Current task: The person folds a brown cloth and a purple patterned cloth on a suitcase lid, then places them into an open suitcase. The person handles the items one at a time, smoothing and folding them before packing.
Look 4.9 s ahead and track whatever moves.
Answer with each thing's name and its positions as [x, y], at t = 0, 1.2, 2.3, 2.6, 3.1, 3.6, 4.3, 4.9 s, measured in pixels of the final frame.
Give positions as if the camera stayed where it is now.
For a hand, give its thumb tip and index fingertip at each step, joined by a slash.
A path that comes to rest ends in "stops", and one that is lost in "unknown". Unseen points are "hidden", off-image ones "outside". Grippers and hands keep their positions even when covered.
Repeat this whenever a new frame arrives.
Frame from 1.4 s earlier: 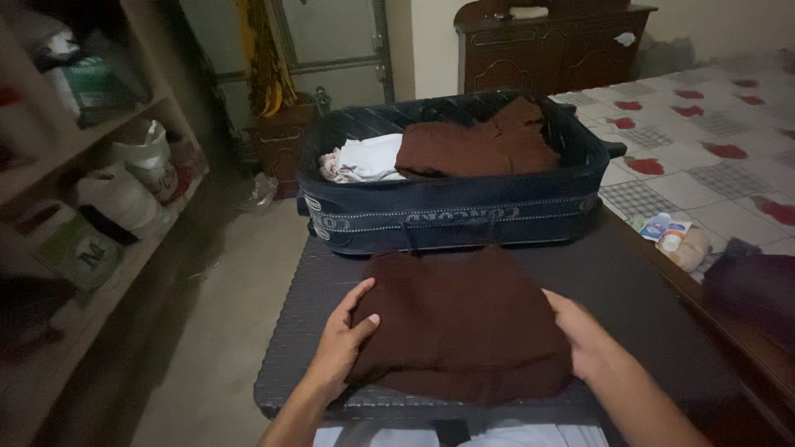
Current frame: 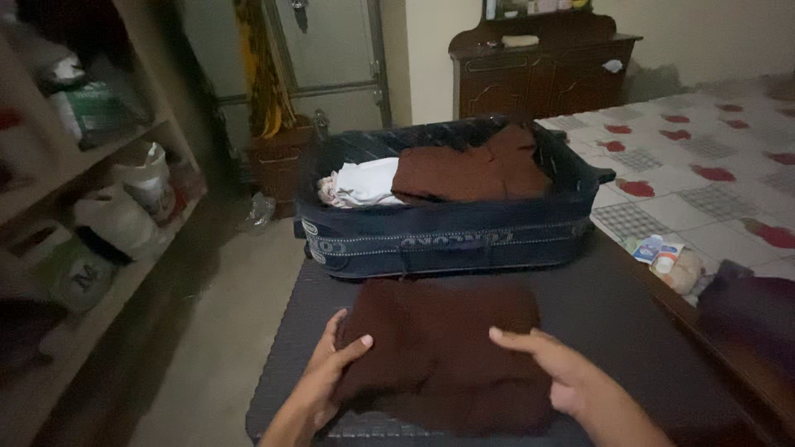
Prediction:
folded brown cloth: [445, 353] [446, 339] [480, 164] [477, 153] [476, 163] [482, 167] [475, 196] [470, 203]
left hand: [371, 332]/[348, 307] [363, 349]/[362, 304] [395, 169]/[390, 132] [400, 160]/[396, 128] [409, 167]/[407, 139] [416, 164]/[415, 139] [450, 192]/[440, 165] [460, 221]/[449, 200]
right hand: [495, 331]/[500, 346] [528, 323]/[566, 340] [546, 153]/[531, 149] [533, 142]/[523, 139] [523, 146]/[516, 144] [524, 143]/[517, 140] [473, 185]/[489, 152] [469, 219]/[479, 195]

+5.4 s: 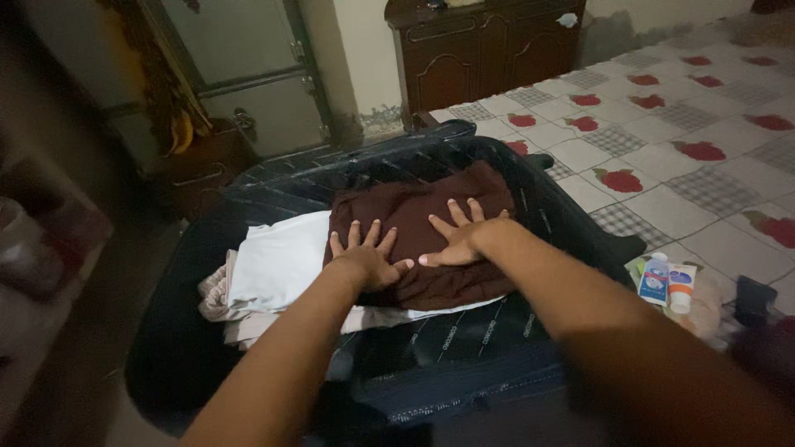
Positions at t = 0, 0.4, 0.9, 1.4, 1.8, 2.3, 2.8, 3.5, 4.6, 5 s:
purple patterned cloth with red trim: [773, 354] [773, 354] [773, 354] [773, 354] [773, 354] [773, 354] [773, 354] [773, 354] outside outside

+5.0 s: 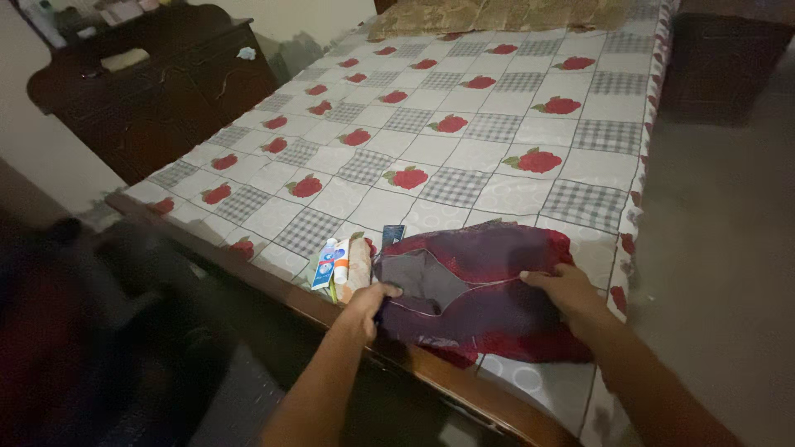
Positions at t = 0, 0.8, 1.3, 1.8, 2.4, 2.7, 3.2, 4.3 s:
purple patterned cloth with red trim: [475, 288] [465, 292] [448, 274] [390, 290] [22, 428] outside outside outside
left hand: [399, 291]/[398, 294] [383, 292]/[388, 289] [367, 292]/[385, 284] [300, 286]/[333, 273] [6, 366]/[92, 293] outside outside outside
right hand: [527, 276]/[543, 276] [529, 255]/[524, 259] [543, 234]/[528, 247] [508, 253]/[498, 244] [369, 194]/[338, 202] [239, 219]/[205, 227] [106, 367]/[83, 362] outside/[159, 424]

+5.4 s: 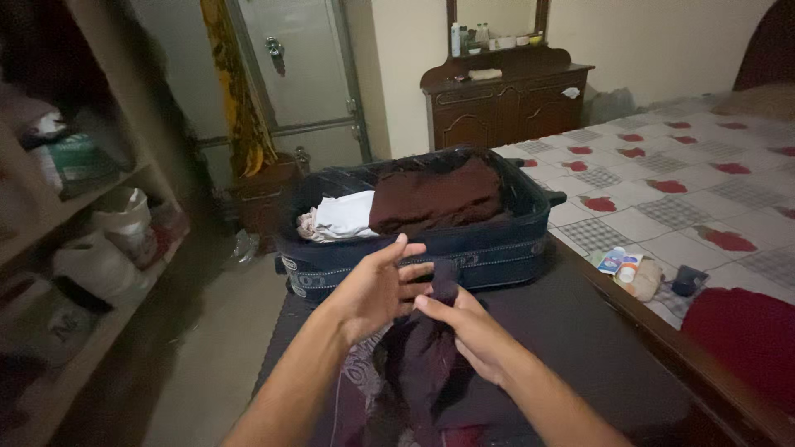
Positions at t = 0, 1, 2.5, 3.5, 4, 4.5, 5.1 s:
purple patterned cloth with red trim: [416, 366] [452, 354] [468, 363] [467, 370] [476, 373] [481, 373] [485, 370]
left hand: [403, 234]/[426, 246] [328, 276]/[343, 274] [288, 349]/[272, 339] [287, 366]/[285, 339] [311, 361]/[299, 334] [363, 350]/[352, 337] [383, 311]/[389, 313]
right hand: [423, 296]/[419, 285] [567, 272]/[534, 272] [702, 332]/[680, 334] [527, 317]/[536, 292] [428, 385]/[416, 363] [420, 401]/[404, 367] [421, 374]/[411, 301]

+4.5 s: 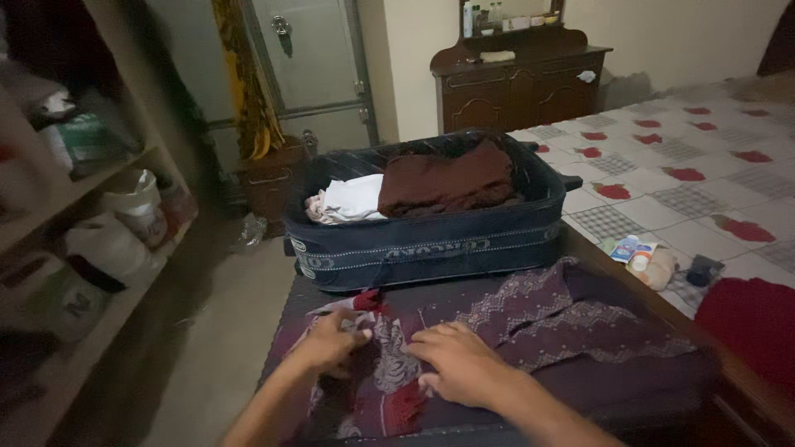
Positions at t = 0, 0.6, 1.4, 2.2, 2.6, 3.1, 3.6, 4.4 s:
left hand: [367, 333]/[356, 321] [388, 295]/[393, 297] [402, 340]/[391, 321] [418, 385]/[420, 349] [386, 369]/[386, 354] [330, 342]/[331, 324] [332, 346]/[316, 329] [352, 342]/[336, 323]
right hand: [423, 384]/[408, 351] [425, 357]/[416, 285] [609, 287]/[624, 261] [462, 394]/[447, 353] [442, 379]/[439, 373] [427, 366]/[421, 345] [402, 376]/[405, 366] [370, 353]/[352, 337]

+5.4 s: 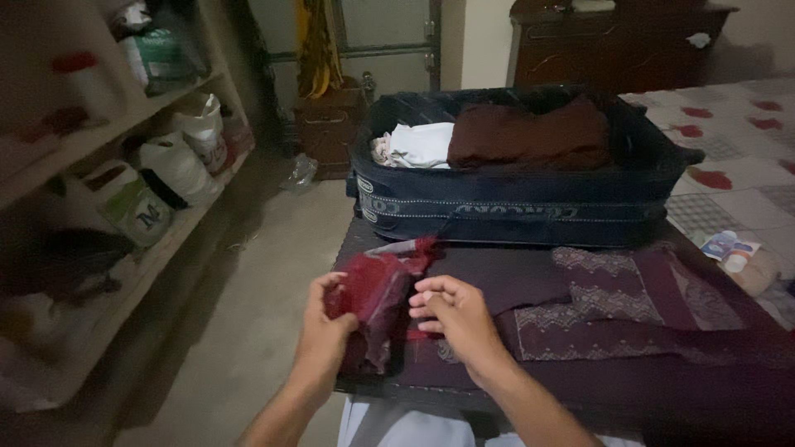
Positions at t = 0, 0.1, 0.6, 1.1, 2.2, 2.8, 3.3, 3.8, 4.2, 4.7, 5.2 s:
purple patterned cloth with red trim: [540, 323] [537, 324] [529, 322] [527, 320] [503, 314] [513, 317] [516, 316] [518, 314] [531, 316] [538, 321] [538, 319]
left hand: [356, 321]/[344, 277] [337, 317]/[325, 274] [260, 302]/[252, 269] [237, 289]/[232, 254] [241, 268]/[245, 246] [287, 269]/[290, 241] [289, 267]/[291, 226] [316, 264]/[319, 221] [379, 245]/[392, 233] [357, 300]/[377, 253] [373, 302]/[391, 261]
right hand: [428, 293]/[416, 290] [431, 299]/[420, 294] [424, 302]/[415, 295] [391, 278]/[403, 246] [307, 224]/[298, 223] [357, 236]/[336, 224] [356, 236]/[314, 252] [388, 235]/[342, 246] [449, 222]/[427, 248] [420, 269]/[420, 261] [432, 277]/[425, 272]

